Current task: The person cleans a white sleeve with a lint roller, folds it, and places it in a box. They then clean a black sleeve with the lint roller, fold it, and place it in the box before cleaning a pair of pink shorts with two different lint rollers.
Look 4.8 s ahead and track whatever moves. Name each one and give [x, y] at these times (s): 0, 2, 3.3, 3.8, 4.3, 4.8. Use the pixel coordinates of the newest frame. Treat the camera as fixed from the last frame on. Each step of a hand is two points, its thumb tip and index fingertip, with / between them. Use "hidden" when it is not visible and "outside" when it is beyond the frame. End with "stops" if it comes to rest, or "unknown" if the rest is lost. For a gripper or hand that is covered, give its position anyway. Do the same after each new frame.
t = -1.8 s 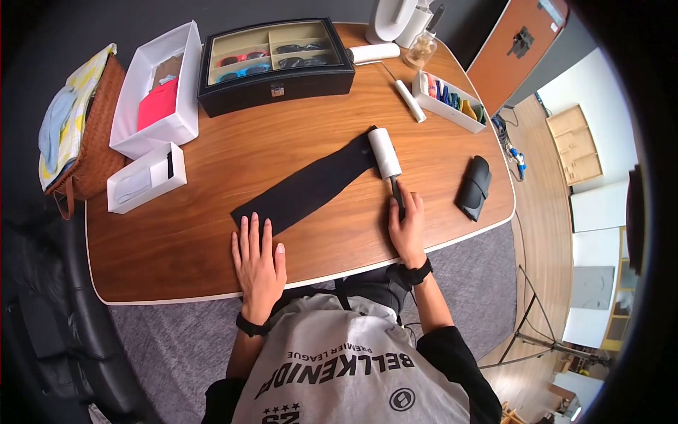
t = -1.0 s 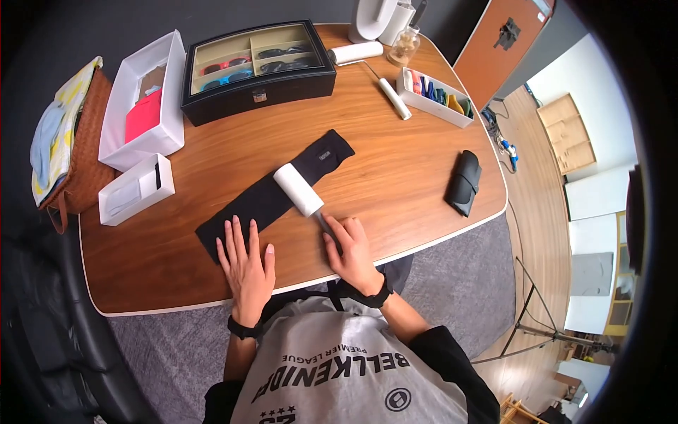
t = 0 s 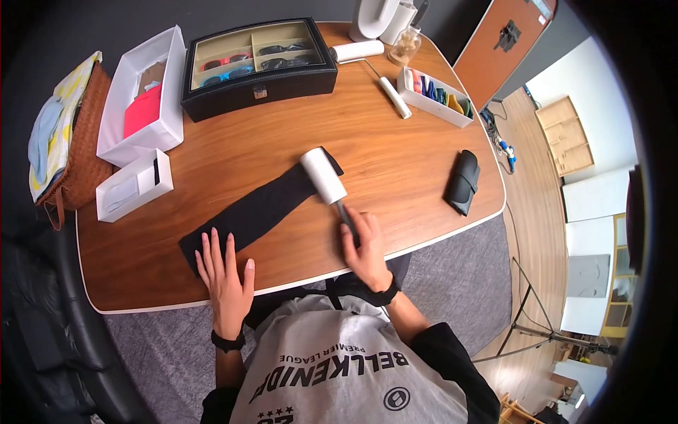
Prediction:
lint roller with gray handle: [329, 188] [362, 169] [379, 170] [261, 237] [381, 169] [270, 227]
right hand: [346, 227]/[347, 207] [371, 208]/[374, 189] [384, 207]/[389, 189] [300, 265]/[292, 243] [386, 206]/[390, 187] [303, 260]/[297, 238]

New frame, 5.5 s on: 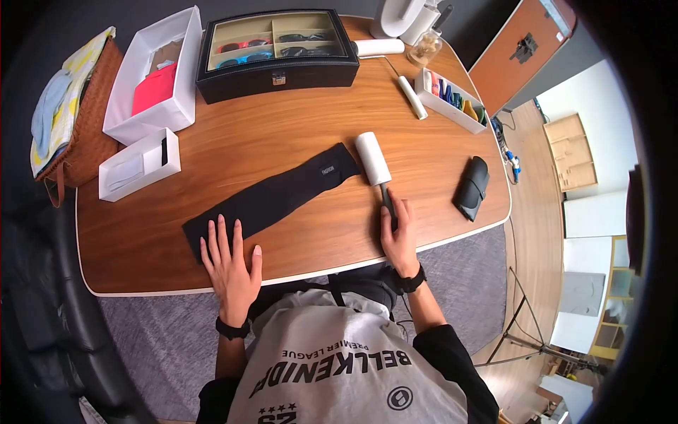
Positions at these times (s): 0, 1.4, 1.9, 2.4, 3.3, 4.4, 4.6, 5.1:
black arm sleeve: hidden hidden [271, 198] [270, 197] [268, 196] [274, 199] [290, 199] [296, 195]
lint roller with gray handle: [376, 170] [365, 174] [321, 192] [350, 176] [255, 223] [231, 240] [217, 242] [185, 258]
right hand: [386, 210]/[390, 191] [377, 213]/[379, 193] [341, 232]/[341, 210] [364, 217]/[365, 196] [310, 245]/[311, 222] [324, 221]/[327, 189] [342, 223]/[348, 193] [344, 225]/[353, 193]

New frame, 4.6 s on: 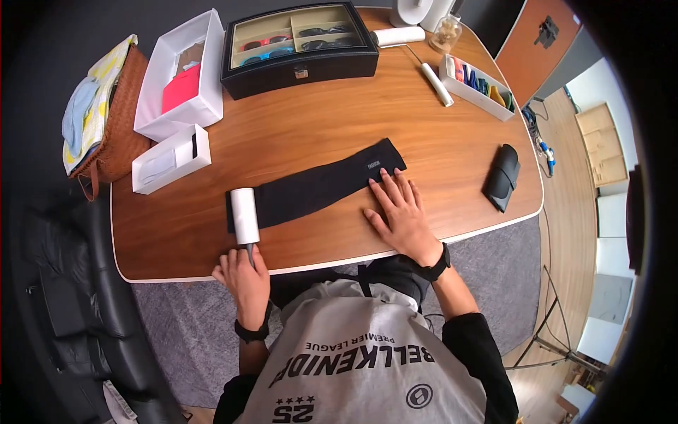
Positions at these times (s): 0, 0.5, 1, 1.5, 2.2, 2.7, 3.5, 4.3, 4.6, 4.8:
black arm sleeve: [316, 188] [322, 184] [329, 182] [324, 194] [353, 199] [355, 200] [357, 199] [354, 202] [371, 204] [371, 204]
lint roller with gray handle: [246, 230] [213, 244] [311, 210] [220, 243] [245, 224] [330, 228] [326, 232] [256, 226] [337, 220] [386, 220]
left hand: [254, 249]/[250, 257] [227, 260]/[226, 265] [312, 232]/[301, 242] [232, 259]/[230, 266] [252, 243]/[249, 252] [325, 250]/[314, 259] [318, 254]/[307, 261] [260, 246]/[258, 252] [328, 248]/[322, 245] [368, 257]/[364, 244]
right hand: [368, 212]/[374, 181] [370, 214]/[379, 181] [369, 212]/[378, 181] [369, 212]/[378, 180] [403, 237]/[414, 213] [401, 222]/[407, 196] [402, 218]/[409, 189] [402, 219]/[410, 191] [372, 256]/[374, 231] [366, 261]/[358, 240]

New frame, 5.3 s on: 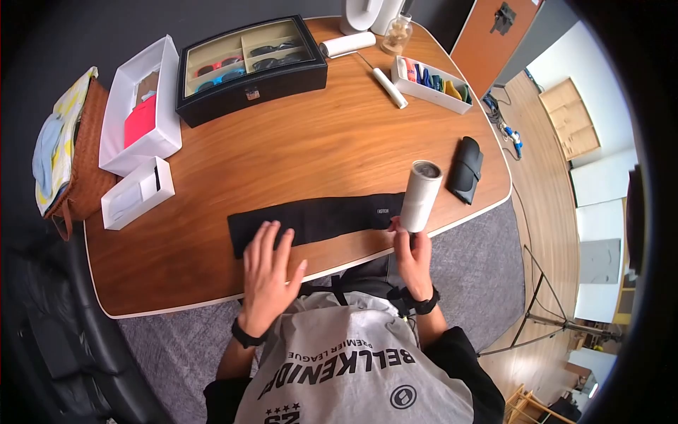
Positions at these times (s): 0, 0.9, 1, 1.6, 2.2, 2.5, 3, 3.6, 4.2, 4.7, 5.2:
black arm sleeve: [319, 219] [314, 262] [314, 267] [306, 287] [307, 213] [310, 209] [309, 212] [307, 212] [304, 191] [286, 200] [307, 189]
lint roller with gray handle: [416, 213] [392, 262] [393, 263] [409, 254] [424, 184] [358, 219] [347, 212] [397, 211] [390, 167] [316, 203] [410, 155]
left hand: [302, 263]/[291, 233] [257, 298]/[257, 285] [252, 301]/[254, 291] [236, 300]/[237, 294] [265, 262]/[249, 234] [278, 265]/[263, 238] [275, 262]/[261, 237] [272, 261]/[259, 236] stops
right hand: [394, 230]/[389, 222] [401, 263]/[398, 251] [402, 263]/[398, 252] [411, 256]/[412, 244] [416, 207]/[413, 206] [366, 251]/[369, 235] [367, 247]/[365, 230] [406, 245]/[409, 226] [399, 201]/[400, 185] [344, 239]/[341, 220] [413, 192]/[417, 174]

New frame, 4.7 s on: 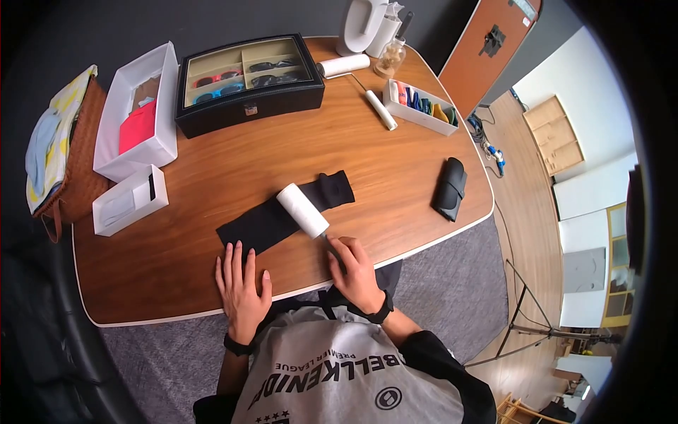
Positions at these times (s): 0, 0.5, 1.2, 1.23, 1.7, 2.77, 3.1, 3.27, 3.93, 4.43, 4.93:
black arm sleeve: [280, 215] [300, 206] [299, 206] [299, 206] [298, 206] [298, 206] [298, 204] [305, 200] [301, 204] stops
lint roller with gray handle: [310, 219] [399, 176] [396, 174] [402, 174] [406, 172] [402, 175] [333, 207] [309, 224] [395, 179] [310, 217] [394, 174]
right hand: [336, 254]/[334, 236] [400, 210]/[404, 194] [401, 208]/[402, 192] [405, 205]/[407, 190] [411, 201]/[415, 188] [406, 206]/[411, 194] [352, 242]/[353, 225] [334, 258]/[331, 238] [399, 216]/[404, 201] [340, 249]/[337, 231] [400, 208]/[404, 194]

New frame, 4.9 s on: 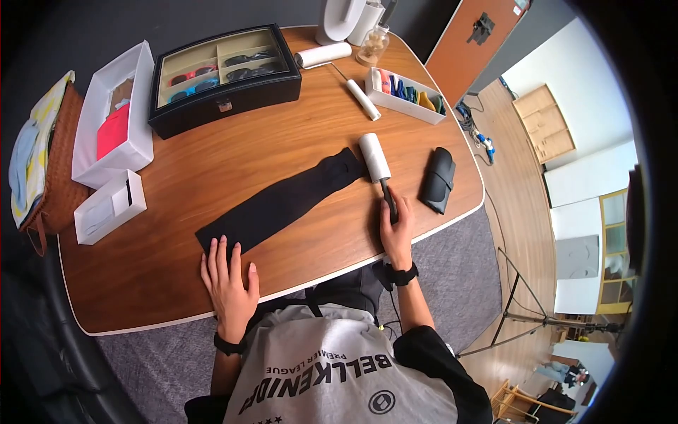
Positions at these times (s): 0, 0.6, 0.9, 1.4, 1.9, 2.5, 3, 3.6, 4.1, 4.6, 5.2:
lint roller with gray handle: [377, 167] [305, 206] [376, 172] [288, 221] [383, 173] [292, 213] [385, 170] [342, 184] [362, 178] [346, 182] [346, 182]
right hand: [385, 203]/[389, 187] [331, 242]/[329, 224] [383, 210]/[386, 194] [320, 255]/[315, 237] [385, 210]/[389, 194] [321, 251]/[318, 233] [390, 212]/[394, 194] [359, 225]/[359, 208] [376, 220]/[377, 201] [350, 267]/[355, 265] [348, 347]/[352, 347]

